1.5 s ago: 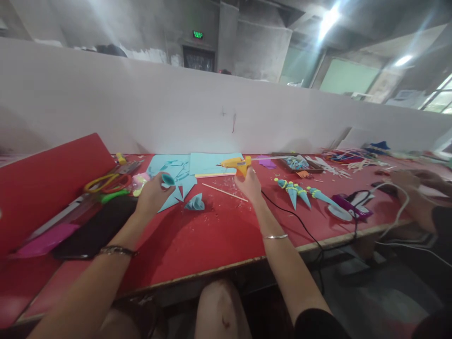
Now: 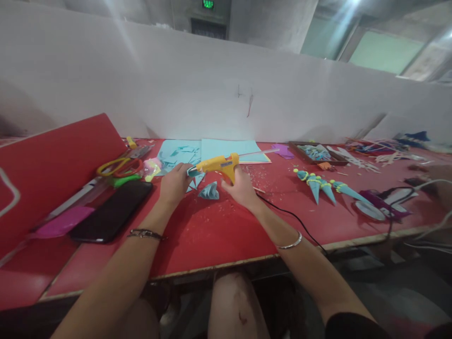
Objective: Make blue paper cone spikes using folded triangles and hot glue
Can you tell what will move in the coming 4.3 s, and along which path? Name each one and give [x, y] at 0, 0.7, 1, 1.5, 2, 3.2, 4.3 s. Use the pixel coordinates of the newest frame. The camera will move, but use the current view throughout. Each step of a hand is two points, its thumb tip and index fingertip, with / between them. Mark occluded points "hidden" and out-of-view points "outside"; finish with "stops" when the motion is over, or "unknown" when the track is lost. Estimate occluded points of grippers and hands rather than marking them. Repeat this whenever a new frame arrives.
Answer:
left hand: [191, 174]/[193, 168] [188, 173]/[191, 167] [187, 173]/[190, 167] [186, 172]/[189, 166] [185, 172]/[187, 166] [188, 174]/[191, 162] [185, 178]/[186, 179]
right hand: [223, 180]/[226, 168] [225, 180]/[225, 168] [227, 179]/[226, 171] [229, 178]/[229, 167] [232, 176]/[231, 166] [223, 178]/[231, 161] [215, 185]/[223, 166]

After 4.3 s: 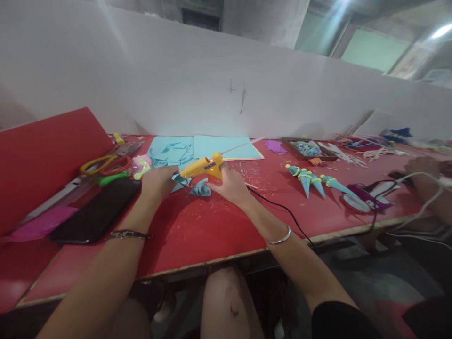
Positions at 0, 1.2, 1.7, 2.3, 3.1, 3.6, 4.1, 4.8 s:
yellow hot glue gun: [207, 167] [207, 166] [211, 164] [213, 162] [220, 157] [218, 158] stops
blue paper cone: [179, 177] [178, 176] [180, 175] [182, 174] [190, 168] [188, 169] [183, 166] [183, 165]
left hand: [175, 176]/[177, 177] [175, 174]/[173, 175] [176, 174]/[173, 176] [178, 174]/[173, 176] [186, 177]/[183, 175] [183, 173]/[182, 171] [178, 171]/[179, 165] [176, 171]/[177, 168]
right hand: [206, 182]/[214, 163] [214, 179]/[214, 167] [219, 176]/[218, 163] [221, 174]/[220, 164] [219, 169]/[226, 157] [216, 173]/[222, 160] [219, 175]/[221, 160] [224, 172]/[223, 161]

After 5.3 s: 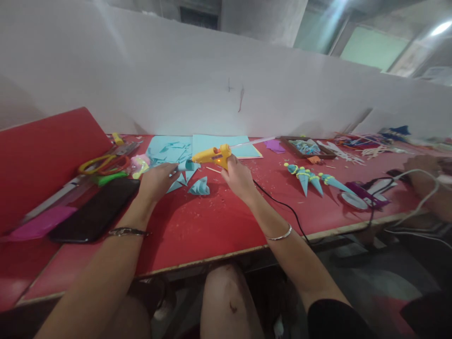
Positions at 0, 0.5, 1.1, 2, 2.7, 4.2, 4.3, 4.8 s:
yellow hot glue gun: [216, 155] [216, 155] [215, 157] [231, 152] [276, 160] [276, 167] stops
blue paper cone: [186, 166] [186, 167] [180, 162] [185, 168] [183, 168] [181, 171] [182, 170] [193, 176]
layered blue paper cone cluster: [199, 187] [199, 187] [199, 187] [199, 187] [199, 187] [200, 186] [199, 189] [204, 195]
left hand: [178, 172]/[177, 170] [179, 173]/[178, 172] [176, 170]/[174, 170] [177, 173]/[178, 169] [178, 173]/[177, 171] [177, 177]/[177, 175] [178, 177]/[178, 176] [186, 183]/[185, 181]
right hand: [224, 169]/[223, 157] [223, 169]/[222, 157] [224, 170]/[222, 161] [230, 164]/[237, 155] [275, 167]/[279, 166] [204, 187]/[202, 181] [203, 189]/[200, 184] [218, 164]/[221, 168]

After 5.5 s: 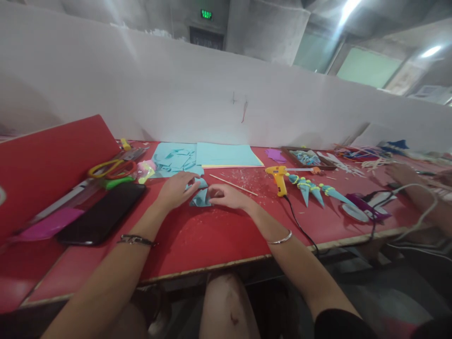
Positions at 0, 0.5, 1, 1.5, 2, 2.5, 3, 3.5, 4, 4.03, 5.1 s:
blue paper cone: [200, 186] [202, 195] [197, 180] hidden hidden hidden hidden hidden hidden hidden hidden
layered blue paper cone cluster: [201, 198] [201, 198] [201, 185] [202, 185] [201, 186] [202, 184] [203, 184] [206, 180] [208, 180] [208, 180] [203, 188]
left hand: [199, 182]/[200, 179] [206, 206]/[205, 193] [207, 184]/[203, 189] [203, 172]/[207, 186] [203, 175]/[204, 186] [203, 174]/[202, 187] [204, 178]/[200, 188] [203, 177]/[203, 170] [207, 188]/[214, 175] [206, 187]/[214, 175] [205, 192]/[205, 189]
right hand: [209, 202]/[208, 199] [209, 195]/[207, 196] [210, 186]/[211, 178] [210, 182]/[208, 180] [211, 181]/[210, 182] [209, 182]/[210, 183] [210, 181]/[212, 185] [213, 179]/[217, 183] [215, 179]/[220, 183] [215, 180]/[219, 183] [211, 183]/[216, 187]

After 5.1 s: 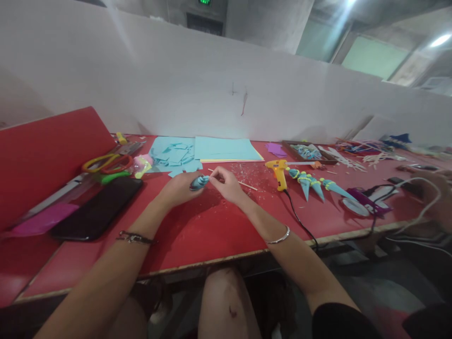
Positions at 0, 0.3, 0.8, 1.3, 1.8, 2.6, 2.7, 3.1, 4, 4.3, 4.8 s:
left hand: [203, 186]/[202, 183] [204, 190]/[202, 189] [205, 196]/[202, 195] [205, 191]/[202, 189] [204, 184]/[203, 180] [204, 189]/[200, 189] [202, 189]/[201, 188] [201, 191]/[204, 187] [198, 194]/[198, 196] [198, 193]/[199, 195] [197, 192]/[202, 193]
right hand: [209, 177]/[214, 181] [208, 178]/[212, 182] [205, 182]/[208, 186] [199, 190]/[202, 173] [192, 193]/[192, 173] [193, 193]/[190, 181] [193, 193]/[190, 181] [196, 190]/[194, 184] [195, 195]/[192, 188] [196, 192]/[193, 186] [196, 191]/[193, 186]

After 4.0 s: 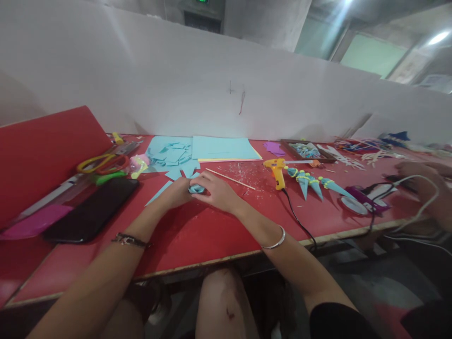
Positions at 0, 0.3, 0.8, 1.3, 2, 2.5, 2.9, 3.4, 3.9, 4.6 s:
layered blue paper cone cluster: [197, 188] [197, 187] [198, 187] [209, 175] [219, 168] [221, 168] [218, 169] [216, 171] stops
blue paper cone: [188, 169] [188, 169] [188, 169] [190, 176] [195, 177] [204, 176] [203, 177] stops
left hand: [195, 194]/[195, 197] [196, 193]/[197, 195] [194, 192]/[199, 193] [195, 181]/[193, 171] [194, 179]/[191, 179] [202, 182]/[200, 180] [202, 183]/[202, 178] [202, 184]/[201, 179] [201, 183]/[199, 180] [201, 185]/[196, 187]
right hand: [192, 195]/[189, 188] [193, 192]/[190, 186] [193, 191]/[190, 186] [201, 178]/[201, 174] [211, 169]/[212, 166] [216, 163]/[217, 164] [212, 167]/[213, 166] [211, 171]/[212, 169] [211, 173]/[212, 170] [211, 175]/[212, 172]

